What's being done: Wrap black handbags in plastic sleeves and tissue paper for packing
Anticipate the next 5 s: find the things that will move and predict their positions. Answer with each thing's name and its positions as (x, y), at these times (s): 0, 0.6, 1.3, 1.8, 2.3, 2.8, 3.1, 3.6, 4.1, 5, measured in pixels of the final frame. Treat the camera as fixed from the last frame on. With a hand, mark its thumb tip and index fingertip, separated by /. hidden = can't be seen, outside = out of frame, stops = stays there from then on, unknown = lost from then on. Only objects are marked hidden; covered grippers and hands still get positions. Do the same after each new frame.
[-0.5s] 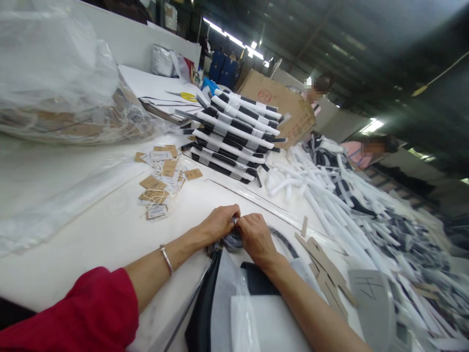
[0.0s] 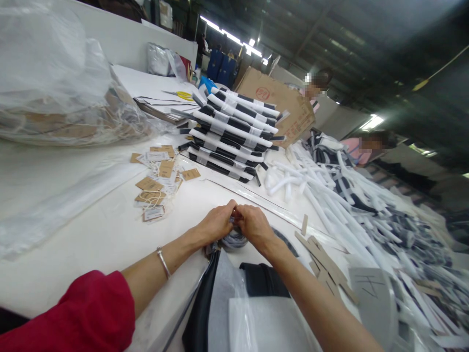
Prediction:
black handbag wrapped in white tissue with coiled strap: (248, 303) (249, 297) (248, 284) (265, 341) outside outside outside outside outside outside
left hand: (230, 223)/(236, 214) (232, 226)/(239, 208) (232, 223)/(231, 218) (253, 241)/(257, 232) (285, 297)/(270, 295) outside/(289, 350) outside/(269, 347) (270, 351)/(258, 346) (270, 339)/(246, 322) (276, 349)/(257, 339)
right hand: (240, 220)/(236, 218) (237, 221)/(233, 217) (236, 223)/(238, 218) (267, 239)/(265, 249) (312, 328)/(295, 327) (290, 344)/outside (266, 351)/(277, 340) outside/(339, 341) outside outside

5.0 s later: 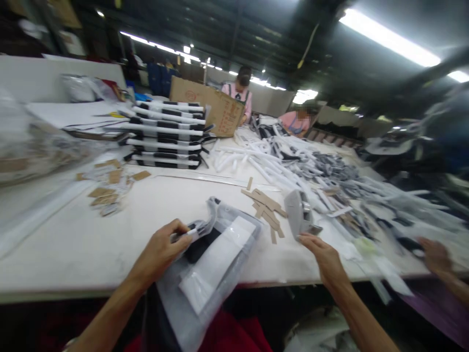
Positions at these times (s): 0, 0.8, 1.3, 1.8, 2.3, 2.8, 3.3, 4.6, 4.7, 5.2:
black handbag wrapped in white tissue with coiled strap: (207, 262) (199, 273) (199, 274) (200, 271) (205, 269) (215, 234) (214, 234) (225, 236) stops
left hand: (195, 234)/(189, 239) (189, 236)/(186, 238) (188, 235)/(185, 238) (188, 237)/(185, 238) (187, 234)/(182, 228) (153, 200)/(151, 190) (191, 262)/(192, 224) (186, 235)/(187, 238) (186, 237)/(188, 238) (194, 231)/(189, 234)
right hand: (300, 239)/(300, 241) (192, 235)/(192, 235) (190, 232)/(190, 232) (193, 230)/(191, 229) (193, 244)/(189, 235) (210, 175)/(210, 166) (243, 252)/(239, 226) (251, 249)/(254, 228) stops

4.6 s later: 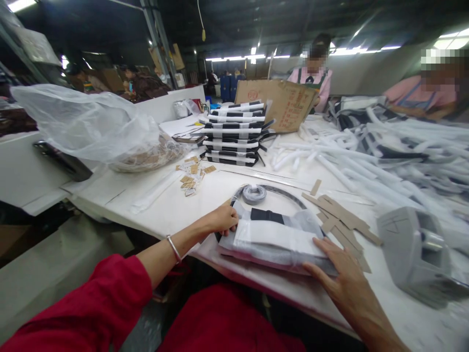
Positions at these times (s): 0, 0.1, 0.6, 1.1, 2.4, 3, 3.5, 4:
black handbag wrapped in white tissue with coiled strap: (273, 239) (272, 239) (273, 239) (269, 236) (268, 234) (266, 235) (292, 236) (268, 236)
left hand: (236, 225)/(236, 228) (236, 227)/(237, 228) (243, 223)/(238, 225) (235, 223)/(237, 220) (278, 264)/(282, 231) (269, 251)/(277, 231) unknown

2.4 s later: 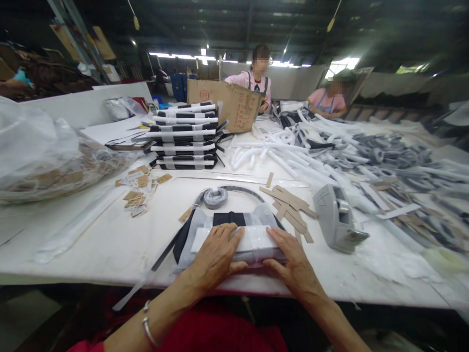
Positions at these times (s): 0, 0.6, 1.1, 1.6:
black handbag wrapped in white tissue with coiled strap: (231, 239) (227, 240) (247, 234) (230, 240)
left hand: (244, 265)/(245, 231) (236, 254)/(241, 231) unknown

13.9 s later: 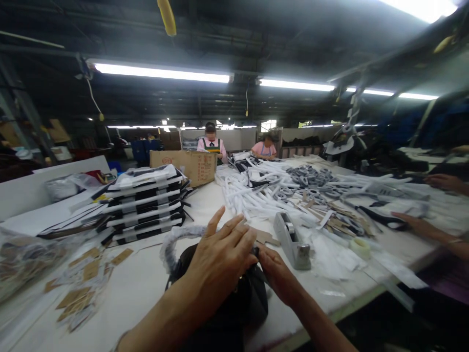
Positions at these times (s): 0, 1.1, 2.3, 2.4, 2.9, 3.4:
left hand: (253, 252)/(259, 237) (252, 258)/(248, 261) (228, 255)/(230, 258) (230, 255)/(231, 255) (238, 249)/(237, 247) (224, 245)/(229, 246)

